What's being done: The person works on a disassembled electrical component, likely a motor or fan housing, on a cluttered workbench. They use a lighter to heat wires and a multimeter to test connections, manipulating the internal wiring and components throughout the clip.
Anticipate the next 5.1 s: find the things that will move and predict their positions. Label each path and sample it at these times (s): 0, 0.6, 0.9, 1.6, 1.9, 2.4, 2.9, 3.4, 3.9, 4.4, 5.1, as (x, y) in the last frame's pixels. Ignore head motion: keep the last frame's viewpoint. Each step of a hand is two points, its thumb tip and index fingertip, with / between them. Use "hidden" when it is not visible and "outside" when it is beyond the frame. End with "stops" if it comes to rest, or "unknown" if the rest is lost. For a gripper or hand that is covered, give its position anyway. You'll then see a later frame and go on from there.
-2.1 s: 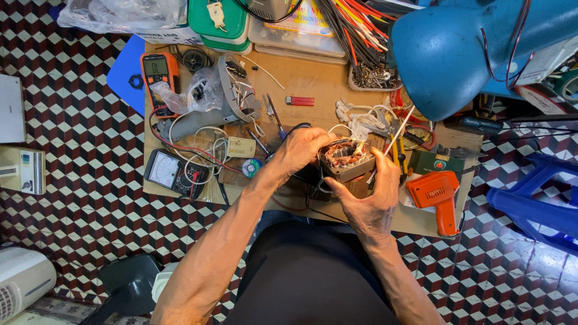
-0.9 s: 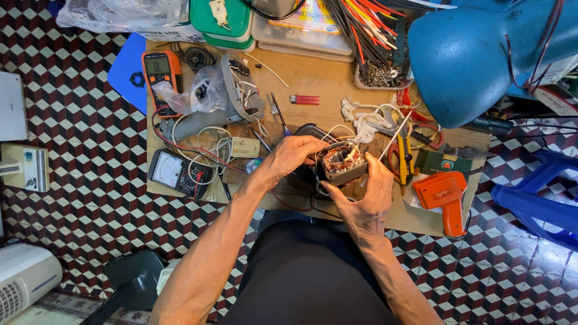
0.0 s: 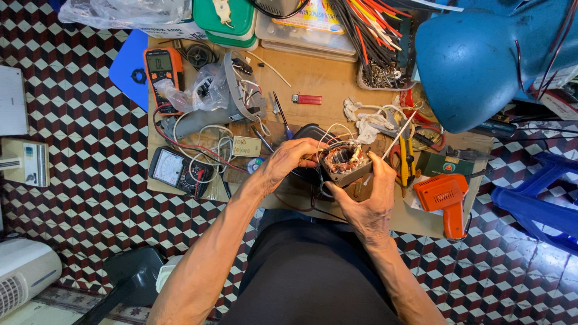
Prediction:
motor stator with copper windings and white leads: (345, 163) (341, 164) (340, 165) (339, 166) (338, 167) (336, 169) (333, 161) (327, 151) (323, 156) (324, 158) (315, 155)
left hand: (311, 147)/(329, 149) (309, 149)/(326, 147) (313, 148)/(325, 147) (318, 149)/(330, 150) (322, 149)/(323, 162) (312, 140)/(329, 156) (313, 144)/(329, 141) (314, 147)/(313, 131) (308, 153)/(306, 143) (310, 162)/(302, 143) (300, 159)/(303, 143)
right hand: (329, 184)/(372, 153) (328, 187)/(367, 152) (327, 189)/(366, 152) (329, 187)/(363, 154) (325, 190)/(361, 155) (331, 195)/(361, 153) (341, 189)/(351, 143) (355, 168)/(353, 158) (339, 163)/(338, 156) (344, 162)/(338, 156) (374, 198)/(372, 184)

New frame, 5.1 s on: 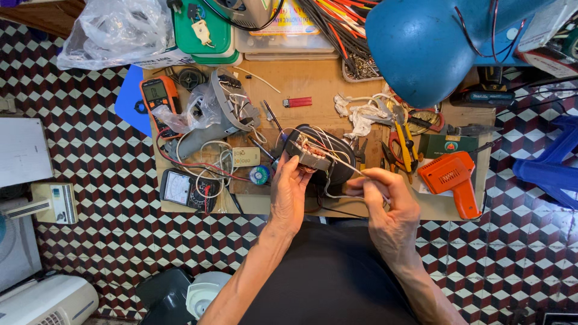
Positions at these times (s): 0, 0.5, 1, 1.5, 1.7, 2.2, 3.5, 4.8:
left hand: (294, 158)/(296, 142) (292, 157)/(300, 153) (295, 157)/(299, 141) stops
right hand: (370, 184)/(367, 171) (365, 183)/(360, 169) (352, 178)/(344, 167) (342, 173)/(335, 162) (340, 173)/(333, 162) (327, 168)/(328, 155) (320, 164)/(321, 155) (319, 168)/(320, 160)

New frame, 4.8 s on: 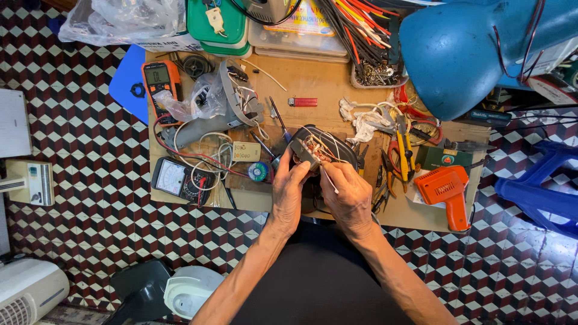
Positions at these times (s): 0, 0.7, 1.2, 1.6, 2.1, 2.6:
left hand: (305, 163)/(301, 141) (308, 165)/(298, 137) (313, 169)/(297, 139) (311, 169)/(295, 139) (314, 170)/(294, 136) (280, 149)/(296, 132)
right hand: (323, 171)/(325, 164) (327, 180)/(328, 162) (331, 184)/(331, 163) (328, 188)/(329, 166) (326, 189)/(328, 167) (351, 168)/(352, 155)

